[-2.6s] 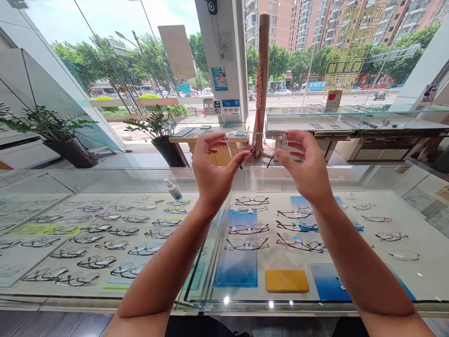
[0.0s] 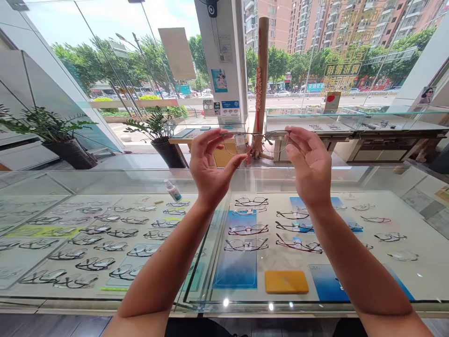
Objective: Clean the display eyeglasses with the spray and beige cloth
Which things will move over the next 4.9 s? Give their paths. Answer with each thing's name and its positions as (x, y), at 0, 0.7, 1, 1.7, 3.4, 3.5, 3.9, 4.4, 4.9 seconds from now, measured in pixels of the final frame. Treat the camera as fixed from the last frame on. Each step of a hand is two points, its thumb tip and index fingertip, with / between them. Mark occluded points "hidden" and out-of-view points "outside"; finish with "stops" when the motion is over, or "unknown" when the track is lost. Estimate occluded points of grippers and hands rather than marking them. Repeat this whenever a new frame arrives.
thin metal eyeglasses with dark temple tips: (255, 139) (261, 145) (264, 147) (266, 147) (252, 242) (271, 229) (291, 197) (291, 204) (289, 205)
left hand: (250, 157)/(221, 131) (252, 168)/(225, 139) (251, 171)/(228, 139) (253, 170)/(228, 141) unknown
right hand: (289, 147)/(287, 130) (302, 140)/(300, 135) (307, 139)/(303, 138) (303, 136)/(300, 136) (265, 218)/(264, 220) (275, 202)/(276, 205) (294, 192)/(293, 195) (294, 200)/(294, 203) (294, 202)/(295, 205)

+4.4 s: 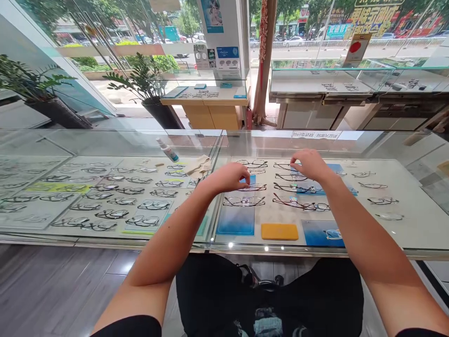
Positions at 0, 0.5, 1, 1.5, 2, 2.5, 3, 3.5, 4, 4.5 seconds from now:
thin reddish-framed eyeglasses: (244, 201) (244, 201) (247, 200) (256, 165) (261, 158) (263, 157) (258, 151) (260, 153) (268, 161) (266, 158)
left hand: (247, 186)/(246, 188) (250, 182)/(248, 183) (244, 201)/(243, 202) (258, 167)/(251, 171) (264, 161)/(259, 164) (265, 164)/(260, 163) (258, 156)/(254, 157) (258, 157)/(254, 159) (268, 167)/(263, 169) (266, 162)/(262, 164)
right hand: (292, 164)/(292, 167) (292, 165)/(292, 169) (292, 159)/(290, 163) (286, 155)/(283, 162) (262, 166)/(266, 173) (263, 165)/(267, 172) (284, 152)/(284, 158) (295, 146)/(290, 151) (289, 148)/(284, 153) (268, 165)/(264, 159)

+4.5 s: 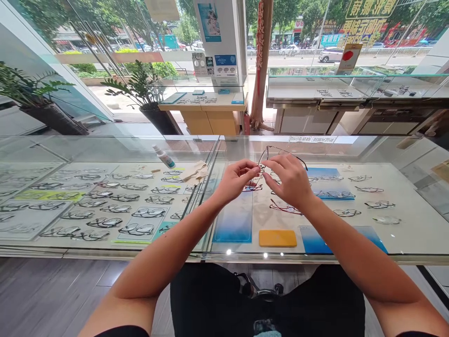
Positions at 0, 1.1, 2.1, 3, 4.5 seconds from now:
thin reddish-framed eyeglasses: (263, 166) (242, 160) (261, 164) (272, 162) (258, 168)
small white spray bottle: (165, 157) (165, 157) (165, 157) (161, 156) (243, 175)
left hand: (263, 169)/(259, 171) (244, 152)/(240, 155) (259, 167)/(254, 166) (175, 158)/(167, 155) (247, 159)/(248, 179)
right hand: (265, 172)/(261, 165) (264, 173)/(265, 170) (255, 180)/(254, 172) (268, 168)/(263, 169) (260, 176)/(250, 183)

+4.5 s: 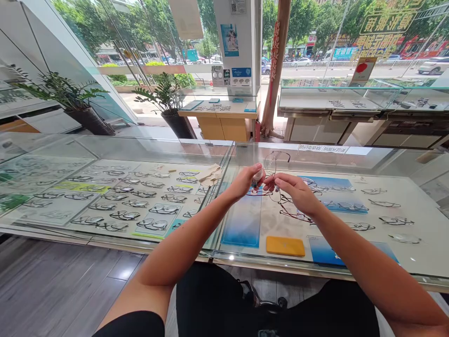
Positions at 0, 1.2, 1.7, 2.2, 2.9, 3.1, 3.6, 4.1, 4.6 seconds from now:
thin reddish-framed eyeglasses: (272, 172) (288, 167) (288, 167) (287, 166) (287, 167) (287, 167) (289, 165) (286, 165) (283, 168)
small white spray bottle: (257, 178) (202, 147) (189, 154) stops
beige cleaning cloth: (210, 174) (210, 174) (210, 174) (210, 174) (212, 175) (215, 165) (239, 163) (270, 183) (270, 188)
left hand: (262, 163)/(261, 182) (212, 151)/(209, 148) (200, 160)/(195, 155) (212, 164)/(212, 159) (217, 165)/(213, 166) (208, 151)/(208, 152) (233, 142)/(228, 149) (264, 162)/(256, 165) (269, 162)/(260, 167)
right hand: (274, 179)/(263, 185) (287, 164)/(275, 169) (287, 166)/(276, 169) (287, 165)/(276, 170) (286, 167)/(276, 170) (286, 166)/(277, 169) (289, 164)/(277, 168) (288, 167)/(276, 171) (284, 171)/(272, 176)

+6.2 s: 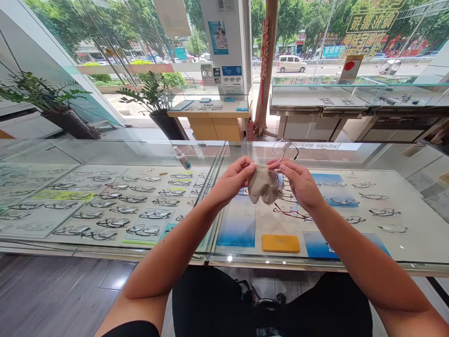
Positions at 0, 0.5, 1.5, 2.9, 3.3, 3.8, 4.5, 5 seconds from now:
left hand: (261, 164)/(251, 172) (266, 168)/(257, 175) (274, 180)/(263, 174) (265, 169)/(264, 174) (274, 177)/(268, 178) (275, 179)/(269, 186) stops

